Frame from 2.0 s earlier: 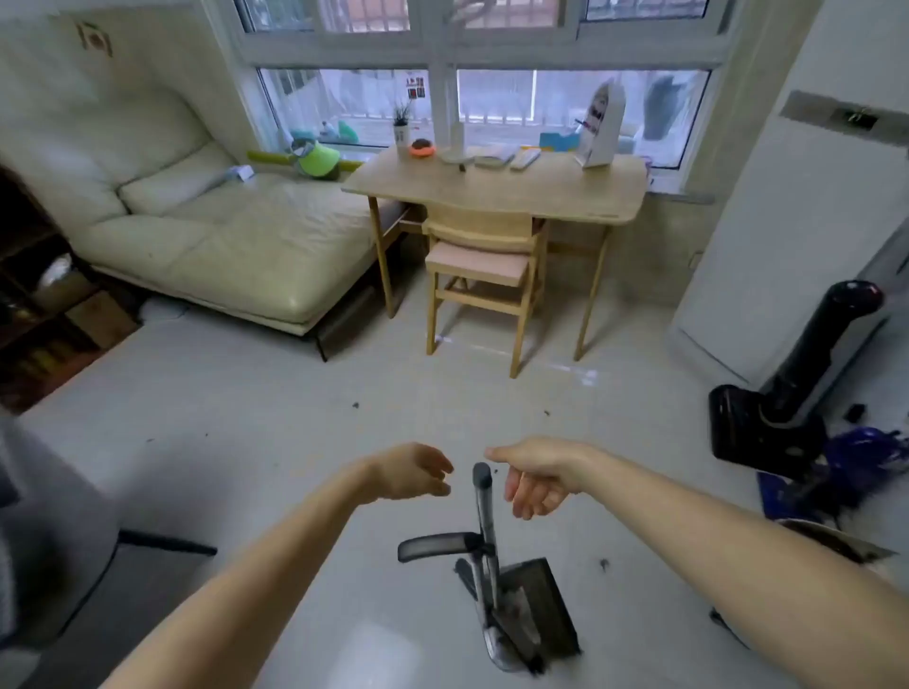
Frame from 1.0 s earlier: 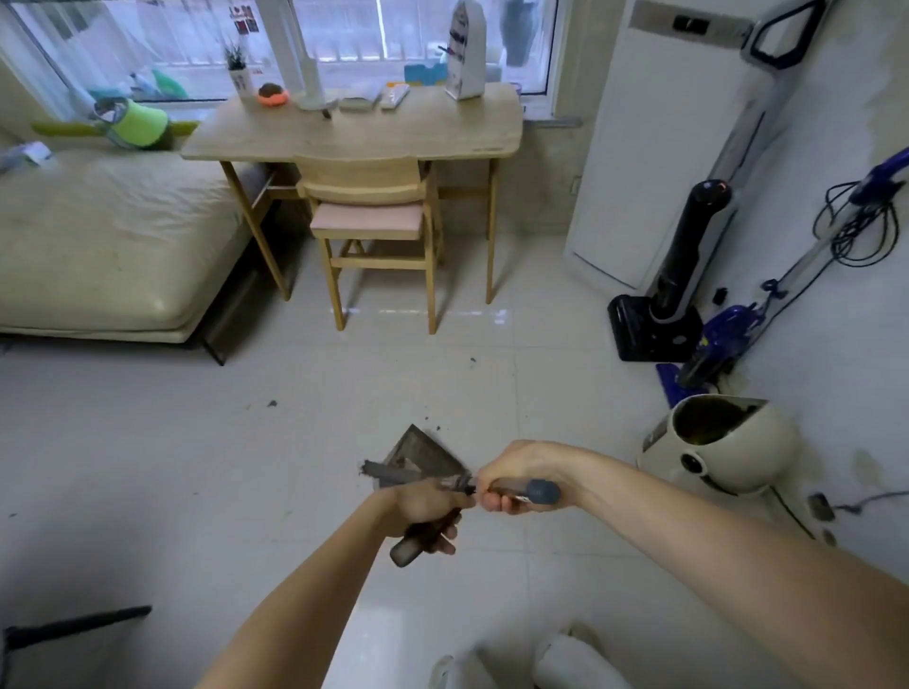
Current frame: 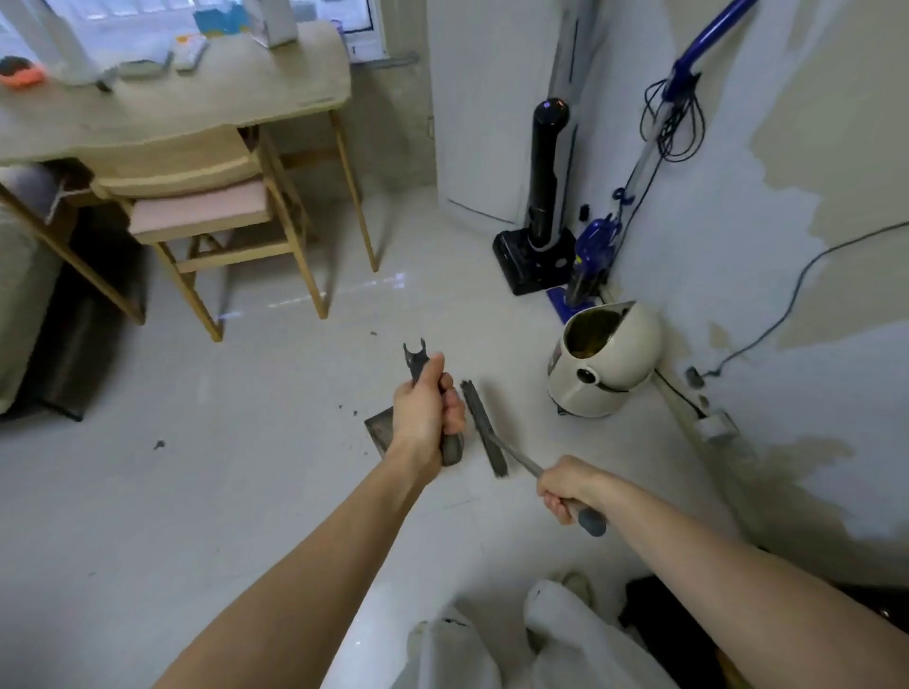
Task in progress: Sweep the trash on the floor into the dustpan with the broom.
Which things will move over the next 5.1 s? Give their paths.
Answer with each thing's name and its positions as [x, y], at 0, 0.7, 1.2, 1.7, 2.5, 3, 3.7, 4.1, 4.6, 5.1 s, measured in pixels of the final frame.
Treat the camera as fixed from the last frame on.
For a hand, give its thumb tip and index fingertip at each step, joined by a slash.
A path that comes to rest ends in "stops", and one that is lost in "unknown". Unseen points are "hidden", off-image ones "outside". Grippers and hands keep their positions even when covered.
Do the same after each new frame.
gray long-handled broom: [508, 449] [727, 393] [701, 392] [725, 431] [734, 476] [544, 480] [463, 437] [507, 409] [537, 371] [530, 317]
gray long-handled dustpan: [386, 430] [626, 317] [633, 325] [633, 328] [612, 344] [495, 347] [373, 325] [390, 310] [420, 275] [446, 243]
left hand: [441, 361]/[441, 389] [663, 345]/[664, 348] [688, 359]/[686, 361] [701, 367]/[687, 366] [656, 405]/[658, 404] [511, 399]/[505, 392] [421, 368]/[416, 365] [434, 350]/[428, 349] unknown
right hand: [552, 500]/[547, 502] [725, 429]/[728, 435] [724, 435]/[719, 436] [767, 472]/[770, 464] [719, 520]/[721, 531] [559, 523]/[560, 529] [485, 469]/[483, 469] [520, 437]/[518, 431] [539, 398]/[536, 404] [542, 344]/[542, 337]

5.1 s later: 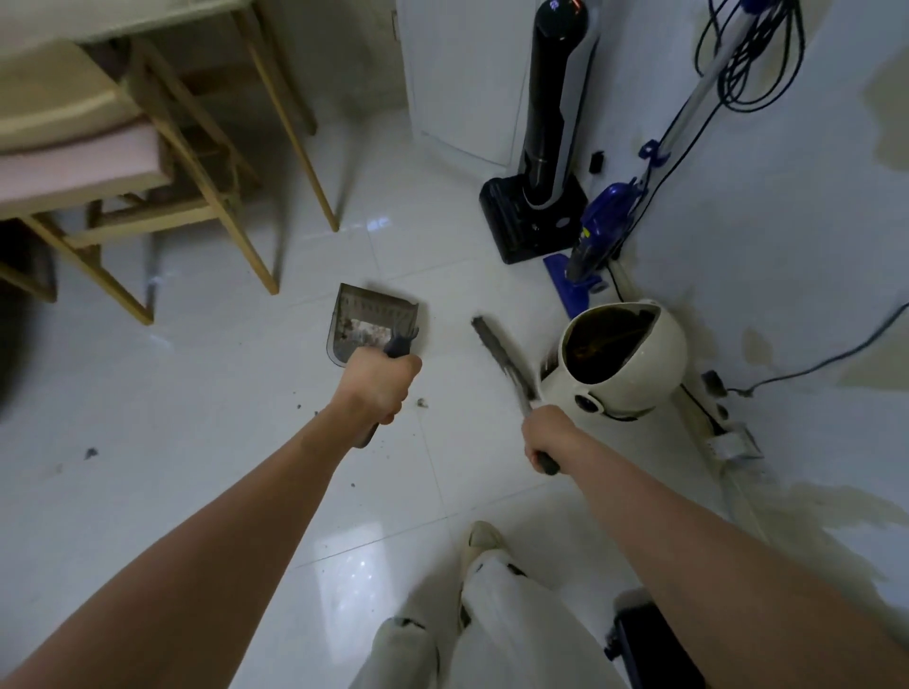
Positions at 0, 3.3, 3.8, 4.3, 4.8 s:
gray long-handled broom: [518, 386] outside outside outside outside
gray long-handled dustpan: [372, 327] outside outside outside outside
left hand: [408, 369]/[397, 368] outside [75, 688]/outside outside outside
right hand: [534, 425]/[534, 426] outside outside outside outside

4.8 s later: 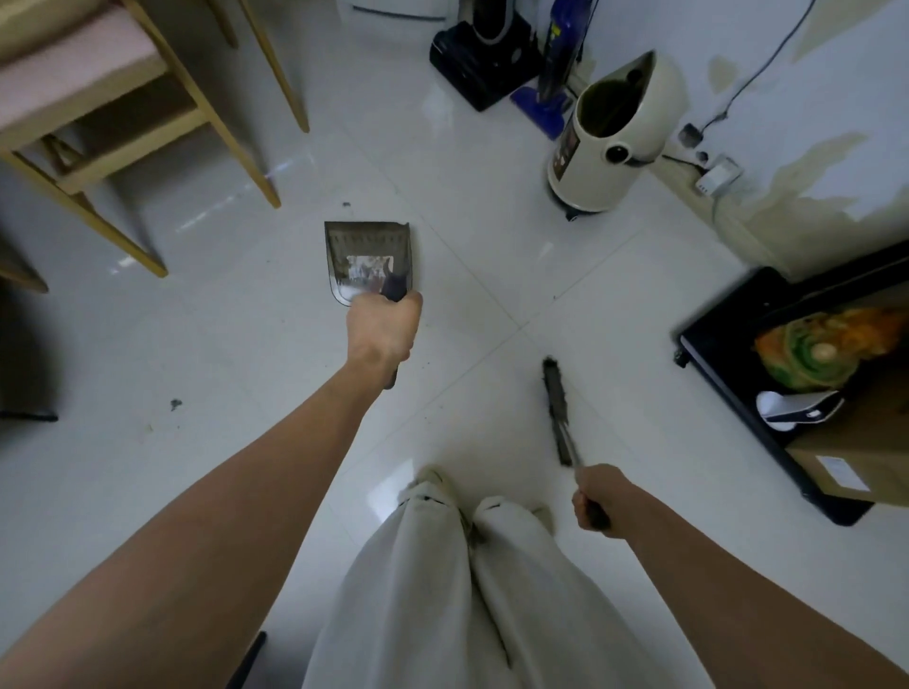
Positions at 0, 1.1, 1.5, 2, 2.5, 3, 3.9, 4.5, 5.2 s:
gray long-handled broom: [567, 438] [458, 347] [475, 262] [580, 160] [584, 128] [631, 123] [588, 224] [497, 190] [507, 12]
gray long-handled dustpan: [369, 266] [326, 211] [316, 172] [448, 85] [496, 37] [549, 48] [516, 113] [364, 161] [330, 11]
left hand: [411, 299]/[397, 313] [333, 244]/[323, 255] [336, 191]/[331, 203] [424, 85]/[425, 86] [476, 30]/[483, 28] [538, 48]/[546, 52] [497, 137]/[501, 136] [412, 60]/[405, 81] outside
right hand: [579, 488]/[582, 485] [475, 387]/[473, 385] [513, 293]/[511, 291] [589, 207]/[589, 215] [616, 160]/[608, 175] [668, 147]/[674, 135] [621, 262]/[619, 256] [547, 208]/[547, 210] [527, 42]/[526, 23]

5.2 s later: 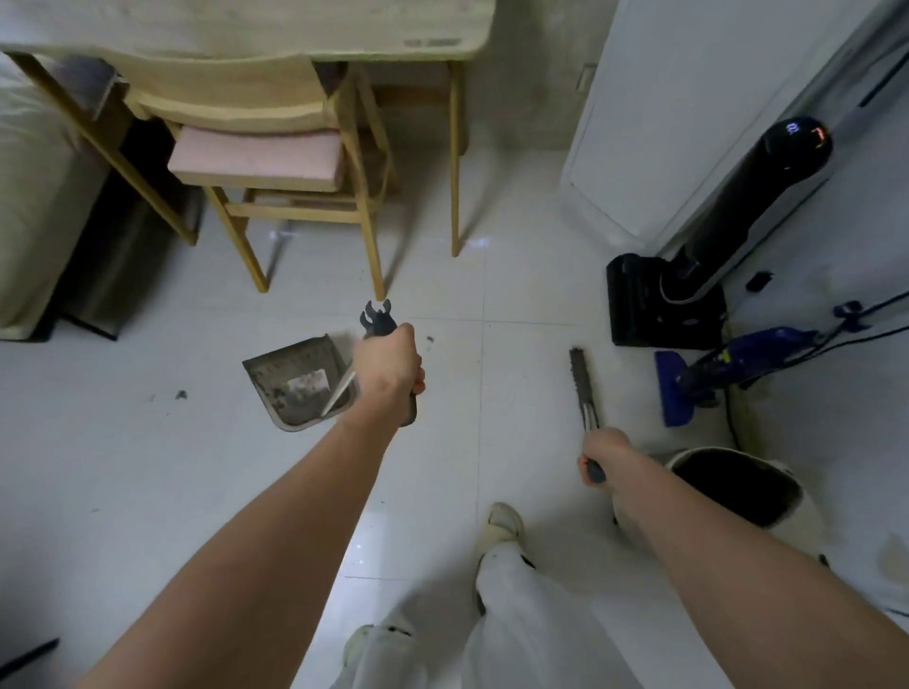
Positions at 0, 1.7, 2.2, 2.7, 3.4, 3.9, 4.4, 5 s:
gray long-handled broom: [587, 408] [747, 401] [740, 393] [630, 399] [459, 397] [405, 341] [361, 393] [436, 334]
gray long-handled dustpan: [307, 385] [619, 280] [662, 285] [575, 278] [279, 356] [179, 404] [175, 387] [248, 303]
left hand: [407, 348]/[398, 348] [671, 302]/[679, 296] [726, 304]/[731, 301] [618, 304]/[617, 300] [352, 346]/[337, 342] [259, 360]/[234, 358] [251, 342]/[227, 345] [308, 268]/[293, 266]
right hand: [590, 447]/[590, 442] [766, 446]/[749, 452] [762, 450]/[771, 444] [634, 442]/[630, 450] [465, 440]/[461, 436] [427, 387]/[419, 386] [404, 412]/[393, 407] [496, 360]/[500, 365]

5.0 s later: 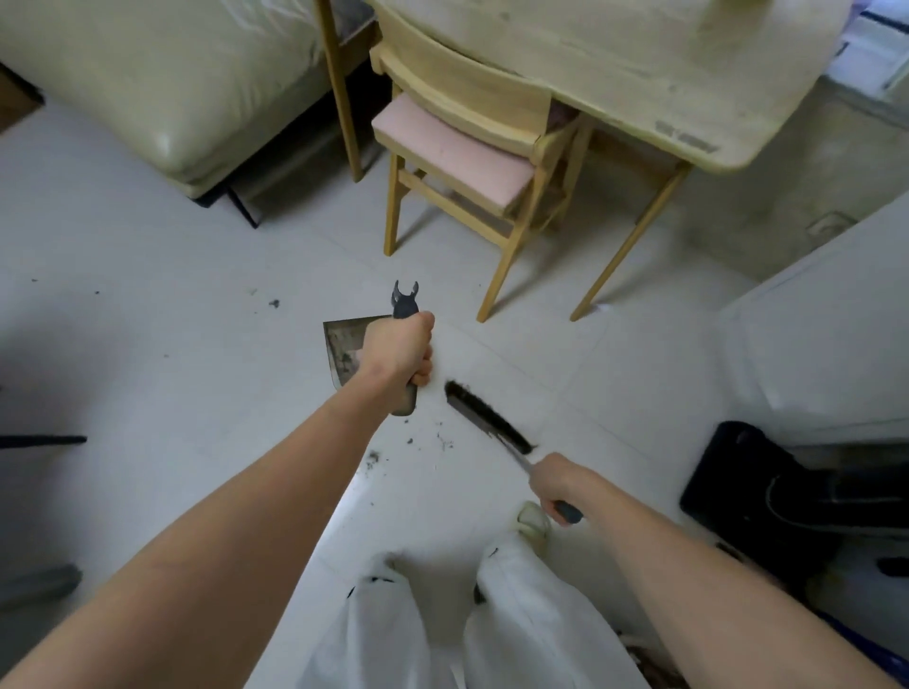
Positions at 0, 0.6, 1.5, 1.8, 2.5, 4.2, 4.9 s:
gray long-handled broom: [507, 445] [660, 406] [807, 218] [812, 214] [844, 228] [764, 329] [652, 413]
gray long-handled dustpan: [351, 345] [485, 363] [731, 226] [745, 224] [746, 212] [729, 289] [564, 431]
left hand: [425, 334]/[412, 334] [565, 321]/[570, 317] [784, 200]/[801, 189] [828, 195]/[838, 186] [832, 189]/[847, 179] [716, 234]/[731, 229] [587, 324]/[590, 370]
right hand: [550, 511]/[552, 531] [683, 454]/[692, 461] [827, 254]/[813, 257] [839, 248]/[827, 252] [860, 255]/[848, 261] [788, 375]/[793, 383] [687, 468]/[693, 479]

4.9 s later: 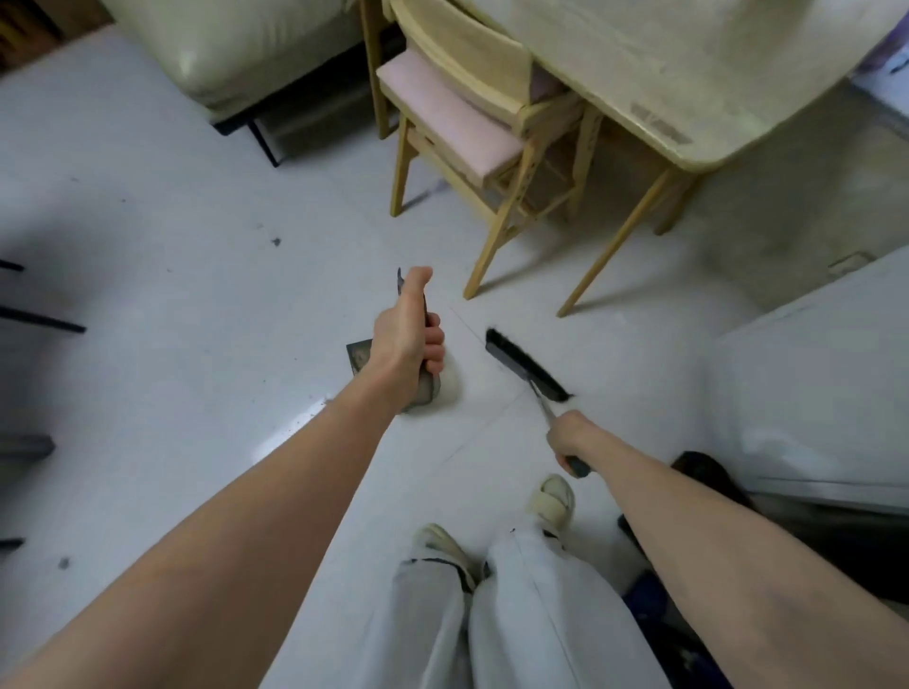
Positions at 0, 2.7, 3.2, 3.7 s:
gray long-handled broom: [541, 399] [791, 276] [810, 245] [813, 276]
gray long-handled dustpan: [381, 372] [723, 276] [769, 207] [774, 216]
left hand: [434, 272]/[421, 317] [737, 216]/[752, 208] [856, 190]/[861, 182] [877, 211]/[888, 201]
right hand: [560, 461]/[562, 473] [799, 316]/[787, 323] [827, 288]/[814, 293] [814, 311]/[818, 307]

